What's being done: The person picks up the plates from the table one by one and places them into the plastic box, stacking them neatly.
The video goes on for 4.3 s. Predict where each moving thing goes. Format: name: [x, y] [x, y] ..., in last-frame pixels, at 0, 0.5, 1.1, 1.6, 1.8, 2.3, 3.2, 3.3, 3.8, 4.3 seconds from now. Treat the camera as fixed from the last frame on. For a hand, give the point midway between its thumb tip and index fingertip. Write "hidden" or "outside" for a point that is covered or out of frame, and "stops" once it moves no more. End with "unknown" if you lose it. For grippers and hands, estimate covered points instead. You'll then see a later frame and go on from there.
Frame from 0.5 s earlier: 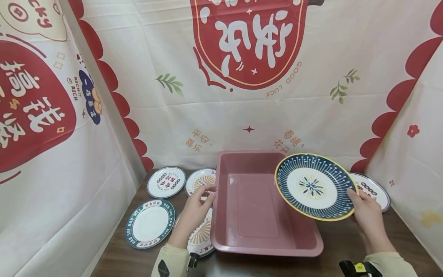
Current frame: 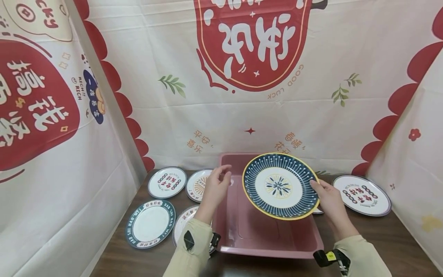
blue patterned plate with yellow rim: [281, 186] [265, 186] [262, 184] [261, 187] [260, 190] [260, 199] [260, 203] [260, 203] [259, 203] [258, 199]
left hand: [238, 170] [241, 173] [240, 173] [241, 179] [238, 180] [243, 188] [244, 191] [244, 191] [246, 193] [236, 198]
right hand: [319, 179] [299, 175] [295, 173] [293, 182] [292, 186] [292, 194] [292, 198] [292, 198] [290, 198] [318, 191]

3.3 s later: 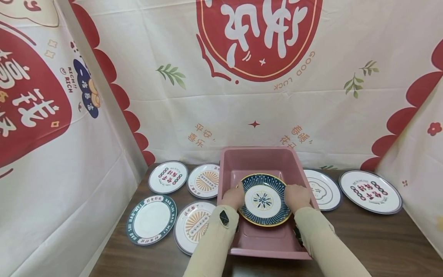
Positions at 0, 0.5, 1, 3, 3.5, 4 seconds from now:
white plate with red characters and colored circles: [370, 192] [370, 192] [370, 192] [371, 192] [375, 192] [380, 193]
left hand: [248, 188] [249, 189] [240, 197] [218, 206] [218, 208] [214, 205]
right hand: [297, 195] [296, 196] [327, 190] [381, 205] unknown

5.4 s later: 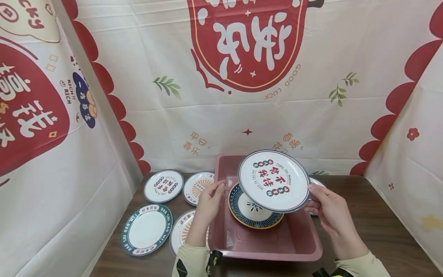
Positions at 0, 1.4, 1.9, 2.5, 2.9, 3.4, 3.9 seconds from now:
white plate with red characters and colored circles: [274, 181] [252, 177] [255, 187] [255, 197] [256, 199] stops
left hand: [232, 183] [233, 168] [237, 182] [239, 190] [242, 193] stops
right hand: [314, 186] [287, 172] [288, 183] [287, 196] [287, 198] [287, 198] [286, 201]

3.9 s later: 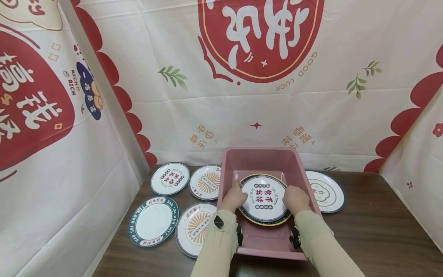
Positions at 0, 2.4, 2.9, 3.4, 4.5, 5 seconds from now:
white plate with red characters and colored circles: [264, 199] [265, 208] stops
white plate with clover outline: [323, 192] [323, 192] [323, 192] [322, 189] [362, 188] [334, 177]

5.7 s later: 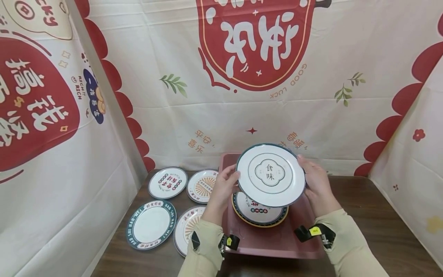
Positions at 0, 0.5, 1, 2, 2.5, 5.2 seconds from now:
white plate with clover outline: [271, 175] [265, 169] [264, 173] [258, 183] [260, 193] [260, 199]
left hand: [247, 168] [244, 164] [245, 167] [240, 177] [239, 183] unknown
right hand: [305, 156] [299, 160] [296, 168] [290, 181] unknown

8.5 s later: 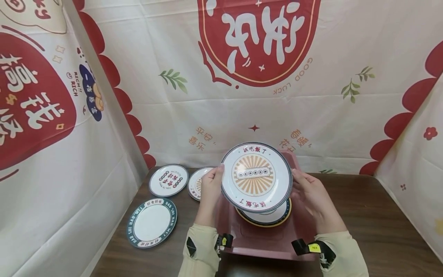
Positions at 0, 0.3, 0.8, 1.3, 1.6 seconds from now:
white plate with orange sunburst: [256, 177] [261, 176] [264, 179] [263, 183] [263, 187]
left hand: [233, 167] [238, 167] [243, 171] [245, 177] [246, 182]
right hand: [297, 172] [298, 171] [300, 174] [298, 179] [297, 183]

